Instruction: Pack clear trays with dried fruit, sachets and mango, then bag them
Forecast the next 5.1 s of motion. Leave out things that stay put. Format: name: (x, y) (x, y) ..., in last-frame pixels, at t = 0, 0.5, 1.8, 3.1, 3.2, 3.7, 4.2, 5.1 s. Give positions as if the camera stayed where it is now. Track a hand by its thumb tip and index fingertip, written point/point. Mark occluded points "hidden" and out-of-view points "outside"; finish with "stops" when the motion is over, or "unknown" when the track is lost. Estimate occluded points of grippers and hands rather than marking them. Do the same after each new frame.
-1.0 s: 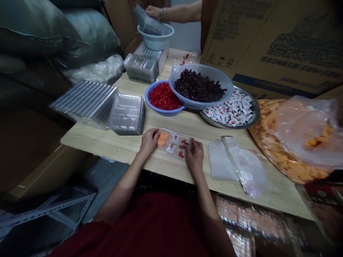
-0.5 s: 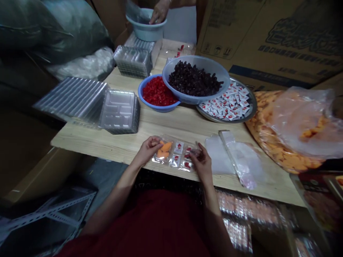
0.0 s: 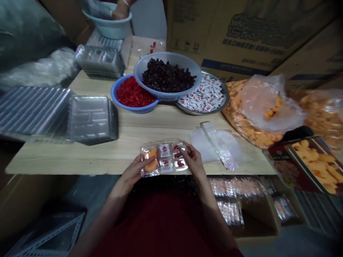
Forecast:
clear tray filled with mango, sachets and fruit: (165, 158) (153, 145) (182, 156) (193, 149) (194, 149) (205, 147) (191, 154) (203, 175)
clear plastic packaging bag: (206, 145) (205, 143) (204, 142) (203, 145) (202, 146) (206, 146) (192, 153) (202, 173)
left hand: (154, 158)/(154, 154) (145, 149)/(147, 143) (179, 161)/(177, 158) unknown
right hand: (182, 150)/(182, 143) (196, 151)/(193, 152) (200, 149)/(198, 152) (196, 160)/(193, 162) (197, 160)/(196, 163) (191, 162)/(190, 165) (167, 175)/(172, 162) (218, 176)/(212, 171)

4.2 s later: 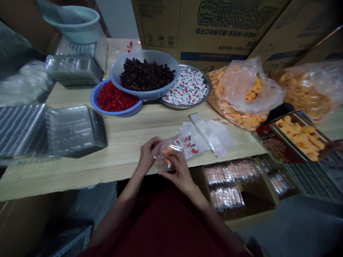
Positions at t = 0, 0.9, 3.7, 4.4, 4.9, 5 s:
clear tray filled with mango, sachets and fruit: (181, 148) (188, 166) hidden hidden hidden hidden
clear plastic packaging bag: (181, 147) (188, 165) hidden hidden hidden hidden
clear compartment tray: hidden hidden (4, 167) outside (120, 146) (134, 143)
left hand: (162, 144)/(162, 145) (186, 155)/(188, 153) outside outside (103, 174)/(108, 176) (126, 169)/(131, 168)
right hand: (160, 173)/(163, 159) (201, 165)/(196, 161) unknown

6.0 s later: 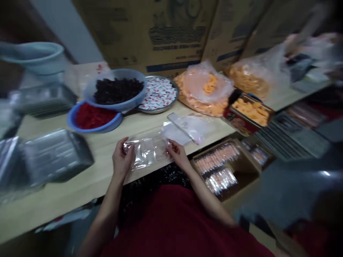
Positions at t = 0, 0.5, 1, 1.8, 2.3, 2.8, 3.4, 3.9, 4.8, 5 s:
clear compartment tray: (147, 150) (132, 149) (119, 140) stops
red and dark dried fruit pair: hidden hidden hidden (94, 91) (92, 90) (145, 140) stops
left hand: (133, 146)/(128, 137) (136, 157)/(135, 151) (101, 136)/(98, 129) (98, 92)/(97, 91) (97, 90)/(94, 88) (145, 141)/(147, 141) (144, 138)/(146, 137) (146, 138)/(146, 139) (101, 114)/(99, 115) (97, 116)/(96, 117)
right hand: (165, 147)/(166, 139) (149, 150)/(148, 140) (148, 159)/(146, 145) (157, 151)/(153, 149) (157, 150)/(154, 149) (158, 148)/(156, 148) (154, 147)/(150, 146) (152, 150)/(148, 150) (154, 149)/(151, 149) (154, 149)/(151, 148)

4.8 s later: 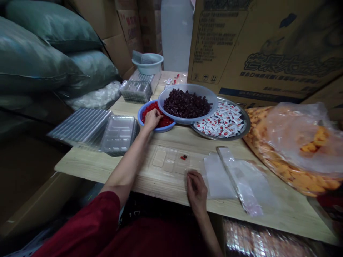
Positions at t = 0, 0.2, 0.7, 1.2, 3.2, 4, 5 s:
red and dark dried fruit pair: hidden hidden (183, 110) (188, 113) (180, 163) stops
red dried fruit pieces: hidden hidden hidden hidden hidden (154, 113) (179, 171)
left hand: (162, 116)/(160, 116) (159, 116)/(158, 117) (184, 113)/(184, 112) (191, 118)/(189, 114) unknown
right hand: (189, 178)/(186, 175) (190, 178)/(187, 175) (190, 177)/(186, 175) (191, 177)/(187, 175) (186, 179)/(183, 175) (187, 178)/(183, 175) (183, 180)/(179, 175)

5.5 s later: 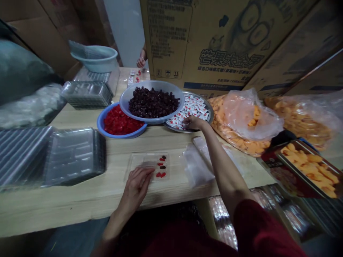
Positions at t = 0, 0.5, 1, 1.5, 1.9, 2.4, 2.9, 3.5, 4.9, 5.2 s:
white and red sachet: hidden hidden (189, 118) (157, 159) (136, 162) (148, 159) (151, 162) stops
white and red sachet: hidden hidden hidden hidden hidden (194, 118) (154, 178) (151, 179) stops
left hand: (150, 176)/(155, 172) (149, 175)/(153, 172) (150, 174)/(154, 171) (158, 162)/(157, 157) (136, 162)/(136, 159) (147, 158)/(151, 157) (150, 178)/(152, 176) (148, 169)/(150, 167) (149, 176)/(149, 170) (150, 175)/(150, 170)

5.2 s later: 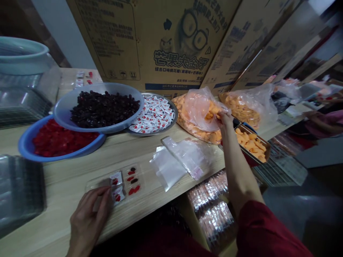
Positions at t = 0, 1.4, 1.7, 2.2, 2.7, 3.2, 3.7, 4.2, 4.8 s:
clear compartment tray: (114, 188) (114, 188) (114, 188) (114, 188) (112, 196) (108, 200) (103, 202) (103, 202) (109, 196)
orange mango piece: (218, 116) (85, 202) (72, 207) (78, 199) (85, 194) (78, 200) (75, 200) stops
orange mango piece: (218, 117) (105, 198) (111, 186) (115, 189) (110, 193) (107, 192) (87, 196) (91, 203) hidden
left hand: (111, 197)/(111, 190) (96, 199)/(99, 192) (88, 203)/(81, 202) (91, 195)/(85, 193) (94, 196)/(96, 192) (99, 194)/(100, 183) (87, 201)/(86, 192) (89, 201)/(94, 194) (120, 193)/(116, 174)
right hand: (216, 110)/(222, 112) (107, 191)/(112, 186) (115, 183)/(120, 178) (119, 185)/(124, 181) (114, 189)/(120, 184) (111, 188)/(117, 183) (102, 192)/(102, 188) (102, 195)/(99, 195) (122, 175)/(110, 180)

